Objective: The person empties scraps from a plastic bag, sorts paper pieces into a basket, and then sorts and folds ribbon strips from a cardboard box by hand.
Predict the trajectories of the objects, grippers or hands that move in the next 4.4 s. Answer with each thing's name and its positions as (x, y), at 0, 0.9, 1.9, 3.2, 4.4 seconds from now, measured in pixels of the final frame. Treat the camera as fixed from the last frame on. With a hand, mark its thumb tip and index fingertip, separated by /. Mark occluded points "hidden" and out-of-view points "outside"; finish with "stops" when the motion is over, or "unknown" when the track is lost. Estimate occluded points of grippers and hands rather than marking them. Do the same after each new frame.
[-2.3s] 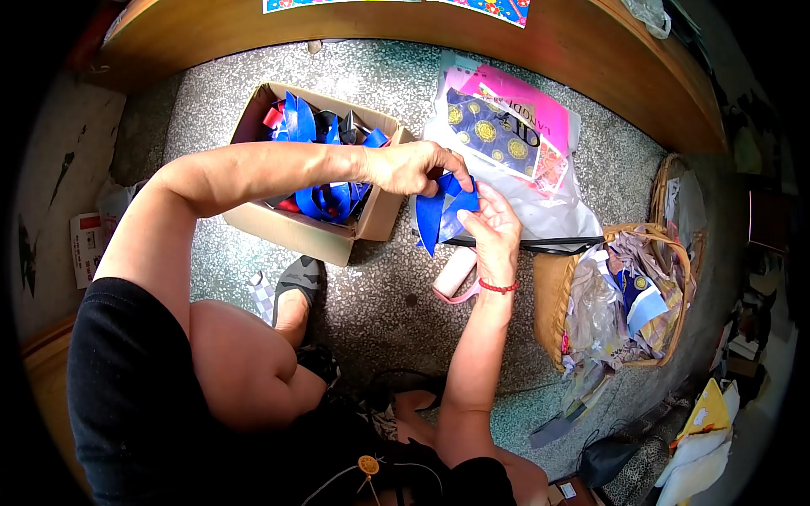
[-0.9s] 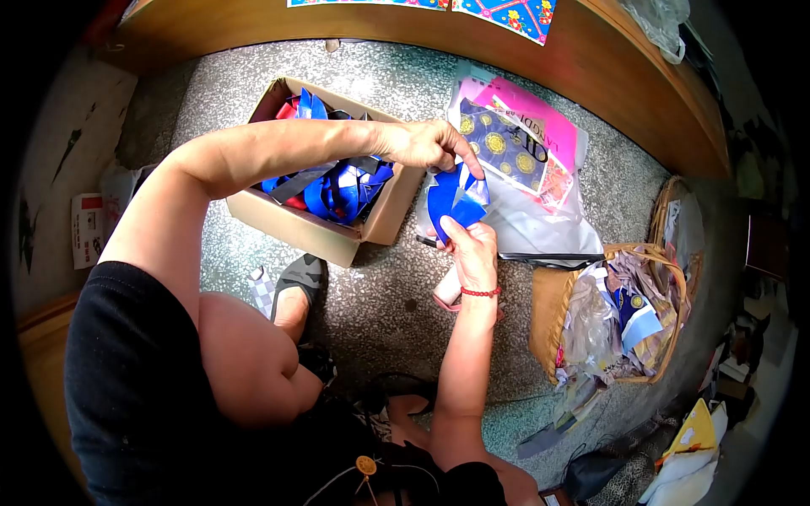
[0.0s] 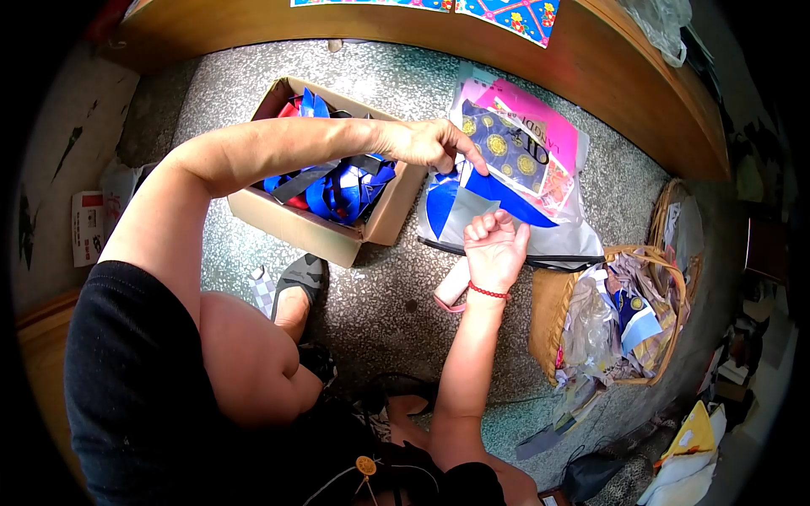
blue ribbon strip: (478, 190) (468, 197) (467, 197) (447, 217) (448, 214)
left hand: (442, 173)/(480, 175) (456, 189)/(475, 185) (452, 185)/(454, 187) (467, 194)/(469, 194) (454, 212)/(456, 211)
right hand: (527, 218)/(503, 218) (498, 208)/(497, 211) (500, 210)/(499, 211) (478, 221)/(477, 193) (485, 204)/(480, 201)

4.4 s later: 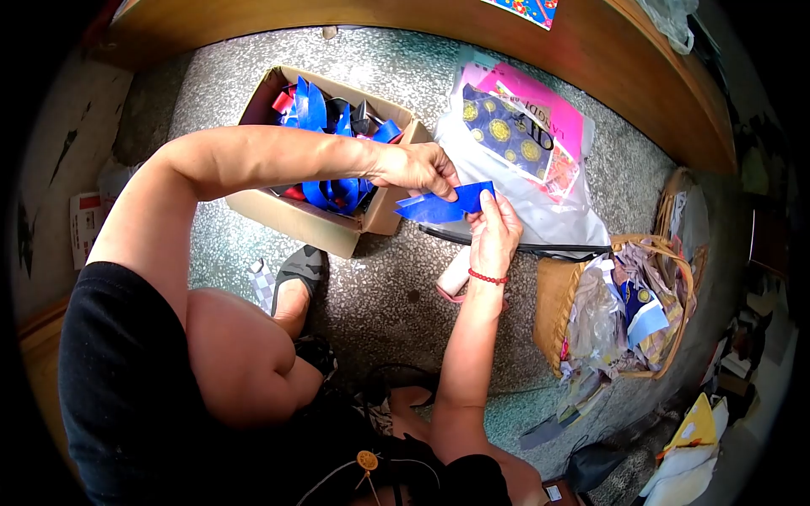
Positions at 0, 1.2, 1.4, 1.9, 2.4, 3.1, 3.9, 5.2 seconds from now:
blue ribbon strip: (449, 202) (455, 195) (456, 192) (457, 189) (459, 183) (465, 183) (391, 145) hidden
left hand: (455, 200)/(457, 200) (444, 197)/(444, 205) (445, 195)/(446, 203) (448, 193)/(449, 202) (441, 194)/(443, 199) (430, 205)/(439, 206) (389, 149)/(391, 154) (322, 126)/(308, 122)
right hand: (488, 192)/(482, 188) (486, 188)/(477, 190) (468, 190)/(467, 189) (474, 189)/(470, 190) (473, 191)/(470, 193) (474, 195)/(475, 189) (436, 185)/(433, 178) (365, 144)/(368, 143)

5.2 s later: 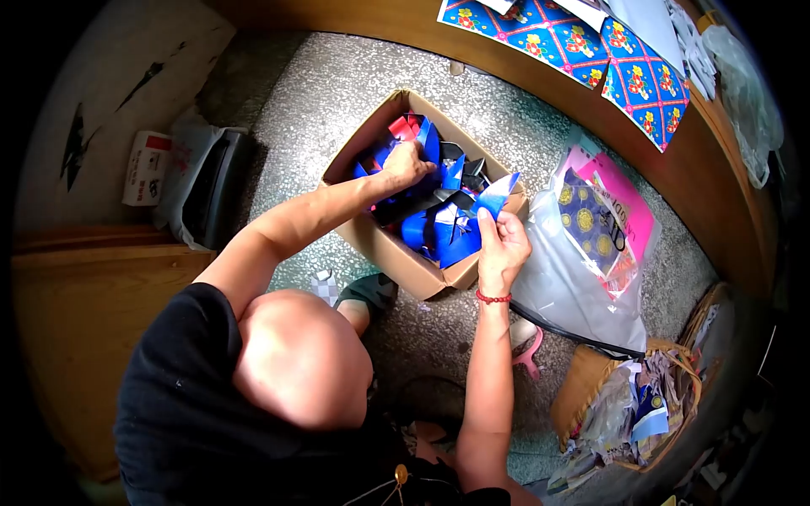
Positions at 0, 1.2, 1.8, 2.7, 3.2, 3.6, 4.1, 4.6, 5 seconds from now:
bunch of blue ribbon strips: (487, 206) (526, 213) (503, 206) (513, 220) (550, 212) (532, 223) (525, 253) (517, 239) (525, 232)
left hand: (435, 167)/(420, 157) (438, 147)/(420, 128) (463, 122)/(474, 129) (516, 183)/(521, 187) (524, 162)/(531, 151) (542, 195)/(549, 195) (421, 168)/(424, 165) (470, 152)/(472, 145) (501, 227)/(512, 214)
right hand: (484, 213)/(486, 212) (546, 209)/(533, 197) (521, 196)/(511, 185) (528, 203)/(517, 187) (560, 199)/(554, 179) (555, 210)/(533, 192) (560, 231)/(550, 218) (528, 208)/(518, 204) (515, 207)/(515, 193)

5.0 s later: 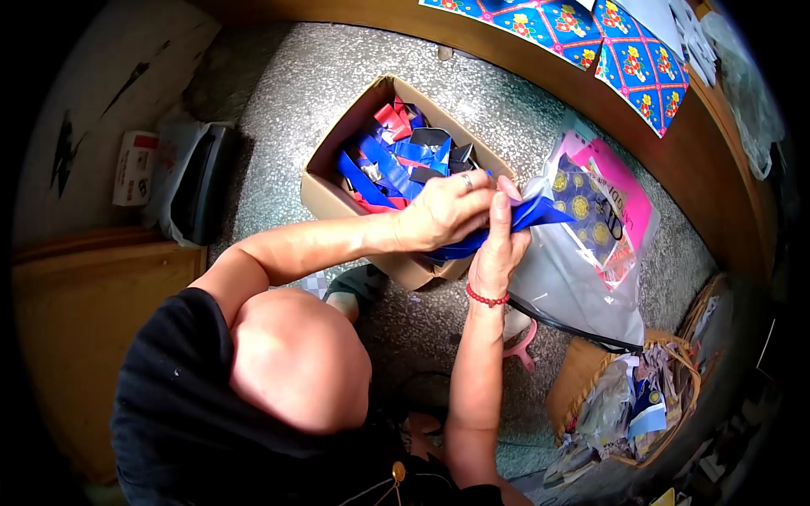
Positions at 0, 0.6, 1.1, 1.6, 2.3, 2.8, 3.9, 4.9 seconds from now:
bunch of blue ribbon strips: (513, 220) (552, 264) (546, 272) (546, 231) (524, 238) (527, 247) (542, 253) (532, 254)
black ribbon strip: (430, 137) (430, 137) (452, 139) (486, 123) (500, 186) (512, 194) (495, 243) (492, 257)
black ribbon strip: (461, 158) (458, 160) (456, 161) (484, 174) (469, 209) (483, 192) (447, 243) (478, 204)
left hand: (488, 215)/(498, 201) (457, 169)/(457, 143) (452, 147)/(451, 134) (483, 136)/(482, 129) (484, 181)/(487, 182) (475, 183)/(471, 181) (462, 239)/(482, 225) (465, 201)/(479, 188)
right hand: (502, 194)/(503, 180) (594, 257)/(581, 243) (585, 252)/(562, 258) (528, 195)/(533, 186) (512, 202)/(512, 204) (518, 221)/(527, 228) (539, 220)/(548, 229) (520, 223)/(525, 214)

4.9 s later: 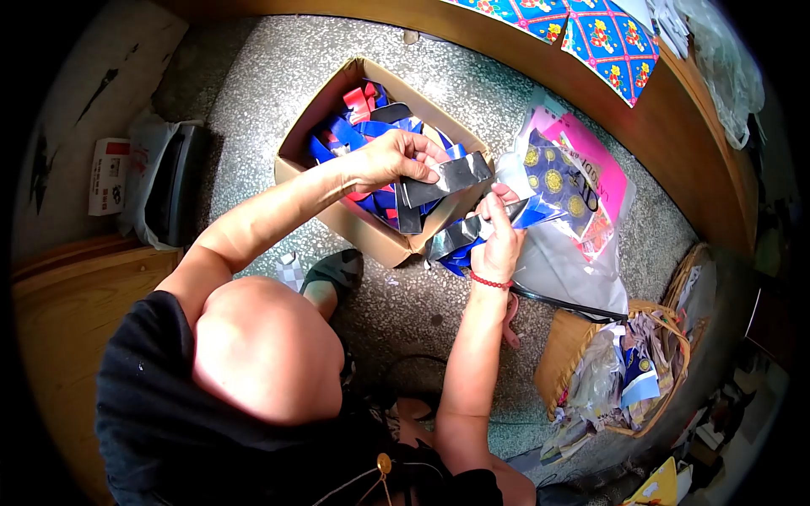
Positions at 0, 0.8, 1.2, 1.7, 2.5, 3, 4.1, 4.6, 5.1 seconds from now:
bunch of blue ribbon strips: (506, 225) (501, 234) (476, 206) (470, 223) (497, 235) (501, 234) (505, 250) (510, 244) (526, 226)
black ribbon strip: (466, 231) (464, 246) (432, 223) hidden hidden hidden hidden hidden hidden
red ribbon strip: hidden hidden hidden hidden hidden hidden (448, 167) (424, 53) (512, 150)
left hand: (435, 176)/(448, 163) (437, 169)/(439, 148) (417, 144)/(419, 125) (426, 162)/(436, 148) (474, 151)/(472, 157) (487, 220)/(494, 203) (437, 168)/(440, 161) (453, 29)/(454, 29) (512, 167)/(511, 153)
right hand: (492, 196)/(497, 187) (509, 203)/(492, 205) (465, 176)/(451, 176) (496, 176)/(475, 171) (514, 200)/(509, 190) (528, 195)/(527, 197) (529, 221)/(529, 222) (535, 211)/(514, 213) (495, 196)/(533, 171)

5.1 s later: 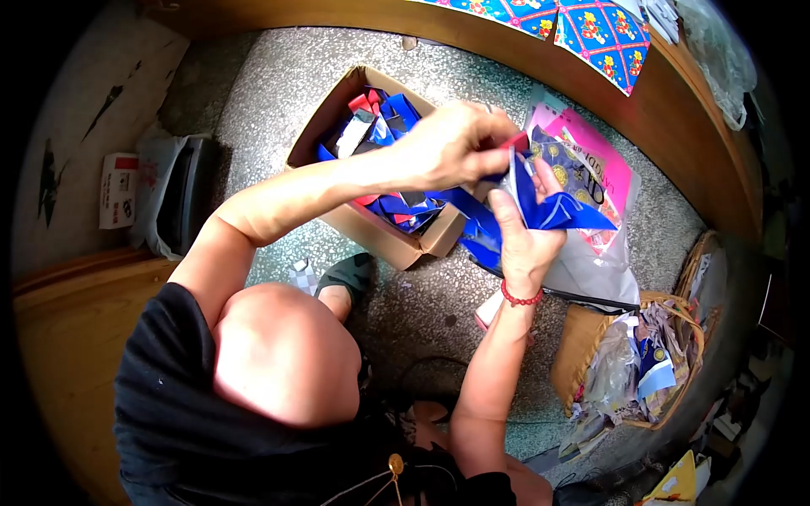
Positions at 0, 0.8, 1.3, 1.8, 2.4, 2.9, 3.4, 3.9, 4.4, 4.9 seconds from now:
bunch of blue ribbon strips: (532, 218) (538, 265) (519, 223) (500, 209) (489, 193) (502, 198) (484, 183) (529, 241) (514, 252) (511, 223)
red ribbon strip: (513, 144) (538, 261) (519, 220) (500, 209) (483, 180) (495, 188) hidden hidden hidden hidden
blue ribbon strip: hidden hidden (449, 151) (448, 149) (493, 126) (475, 143) (465, 168) hidden hidden hidden
left hand: (513, 160)/(512, 147) (433, 190)/(443, 182) (472, 136)/(467, 139) (467, 123)/(473, 117) (498, 137)/(509, 125) (483, 131)/(494, 125) (522, 142)/(521, 134) (447, 159)/(436, 152) (431, 167)/(440, 157) (451, 151)/(458, 134)
right hand: (499, 189)/(535, 164) (551, 223)/(542, 220) (504, 185)/(511, 171) (483, 172)/(487, 174) (521, 135)/(516, 135) (534, 141)/(521, 132) (477, 146)/(492, 124) (587, 219)/(587, 207) (553, 213)/(546, 211) (513, 184)/(513, 175)

